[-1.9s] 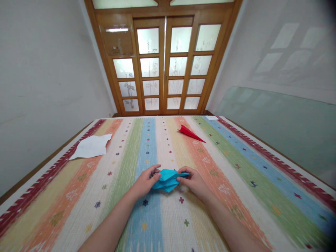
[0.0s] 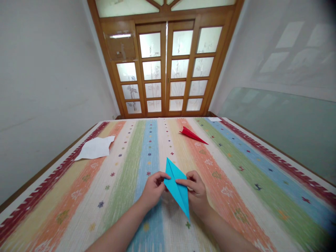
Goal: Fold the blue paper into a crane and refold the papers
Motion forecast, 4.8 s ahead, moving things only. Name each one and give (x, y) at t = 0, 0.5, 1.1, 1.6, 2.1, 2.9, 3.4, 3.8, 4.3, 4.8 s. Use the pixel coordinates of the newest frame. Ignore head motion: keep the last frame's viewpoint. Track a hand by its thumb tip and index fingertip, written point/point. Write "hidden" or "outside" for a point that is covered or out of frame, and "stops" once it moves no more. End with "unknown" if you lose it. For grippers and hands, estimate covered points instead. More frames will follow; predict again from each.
blue origami paper: (177, 185) (168, 182) (170, 184) (170, 184) (171, 187) (174, 186) (172, 187) (171, 190) (167, 184) (167, 183)
left hand: (169, 182)/(170, 179) (168, 179)/(162, 177) (170, 181)/(166, 174) (167, 179)/(166, 175) (169, 182)/(168, 177) (170, 182)/(168, 182) (171, 182)/(168, 174) (172, 186)/(170, 187) (167, 179)/(168, 181) (167, 178)/(168, 182)
right hand: (180, 186)/(177, 181) (177, 187)/(168, 181) (174, 182)/(175, 171) (173, 184)/(170, 176) (171, 185)/(168, 180) (172, 183)/(172, 181) (172, 184)/(171, 173) (171, 187)/(175, 166) (177, 176)/(169, 175) (173, 181)/(168, 177)

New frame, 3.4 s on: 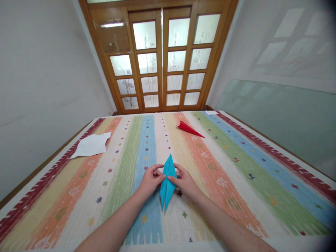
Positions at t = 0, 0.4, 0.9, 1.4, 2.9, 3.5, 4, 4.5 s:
left hand: (167, 175)/(165, 168) (169, 179)/(168, 180) (164, 172)/(165, 174) (164, 172)/(165, 175) (166, 173)/(169, 172) (165, 174)/(162, 173) (166, 177)/(166, 174) (165, 173)/(166, 175)
right hand: (169, 177)/(168, 166) (167, 180)/(172, 160) (174, 169)/(166, 168) (170, 174)/(165, 170) (169, 174)/(166, 171) (168, 178)/(167, 173) (169, 176)/(168, 171) (170, 175)/(169, 171)

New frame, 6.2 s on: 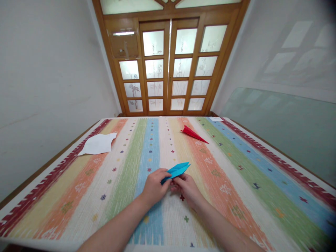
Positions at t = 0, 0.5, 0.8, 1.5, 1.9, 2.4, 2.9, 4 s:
blue origami paper: (175, 172) (175, 173) (180, 178) (179, 179) (173, 176) (171, 182) (170, 181) (175, 176)
left hand: (170, 181)/(174, 177) (168, 178)/(172, 178) (166, 179)/(171, 176) (168, 181)/(173, 179) (169, 178)/(172, 180) (169, 176)/(170, 180) (169, 176)/(167, 175) (170, 183)/(172, 181)

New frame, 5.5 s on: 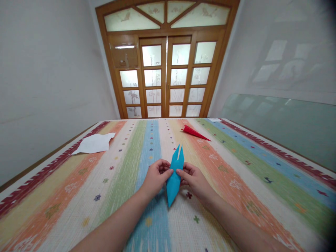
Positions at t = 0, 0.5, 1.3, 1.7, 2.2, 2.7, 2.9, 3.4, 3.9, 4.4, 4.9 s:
left hand: (174, 170)/(171, 168) (173, 170)/(169, 170) (172, 169)/(172, 163) (171, 167)/(172, 166) (172, 168)/(172, 169) (172, 167)/(170, 163) (170, 165)/(170, 164) (171, 166)/(168, 166) (173, 167)/(174, 168) (172, 166)/(170, 164) (171, 166)/(168, 159)
right hand: (177, 170)/(176, 171) (178, 168)/(181, 164) (179, 170)/(175, 163) (179, 171)/(176, 164) (177, 170)/(178, 174) (177, 170)/(177, 162) (176, 171)/(175, 169) (176, 172)/(176, 173) (176, 171)/(180, 174) (176, 172)/(172, 172) (175, 173)/(171, 170)

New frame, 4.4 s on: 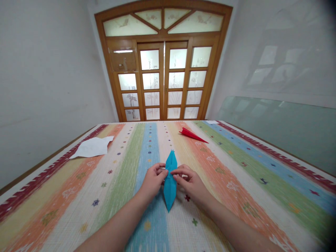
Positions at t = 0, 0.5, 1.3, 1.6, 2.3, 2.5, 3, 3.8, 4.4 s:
blue origami paper: (170, 178) (170, 178) (173, 164) (174, 164) (173, 166) (173, 166) (174, 167) (176, 168) (179, 168)
left hand: (170, 169)/(168, 167) (169, 169)/(166, 161) (173, 174)/(174, 171) (171, 173)/(172, 173) (172, 172)/(171, 168) (171, 171)/(171, 172) (173, 174)/(174, 172) (170, 173)/(174, 171) (171, 176)/(177, 171)
right hand: (174, 175)/(170, 174) (173, 176)/(170, 173) (175, 173)/(172, 171) (174, 174)/(175, 175) (174, 175)/(172, 175) (174, 175)/(172, 175) (176, 171)/(178, 170) (175, 179)/(170, 171) (174, 174)/(172, 173)

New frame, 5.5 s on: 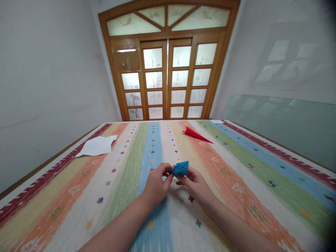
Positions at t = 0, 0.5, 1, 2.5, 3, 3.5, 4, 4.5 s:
blue origami paper: (180, 169) (175, 164) (176, 164) (177, 169) stops
left hand: (173, 174)/(174, 171) (172, 171)/(168, 164) (171, 169)/(171, 162) (174, 172)/(172, 172) (173, 174)/(175, 172) (178, 177)/(176, 170) (177, 173)/(173, 164) (176, 173)/(174, 161)
right hand: (178, 174)/(176, 172) (178, 173)/(178, 170) (179, 173)/(183, 171) (180, 173)/(187, 174) (178, 176)/(184, 175) (179, 174)/(177, 173) (182, 171)/(185, 165) (180, 172)/(182, 160)

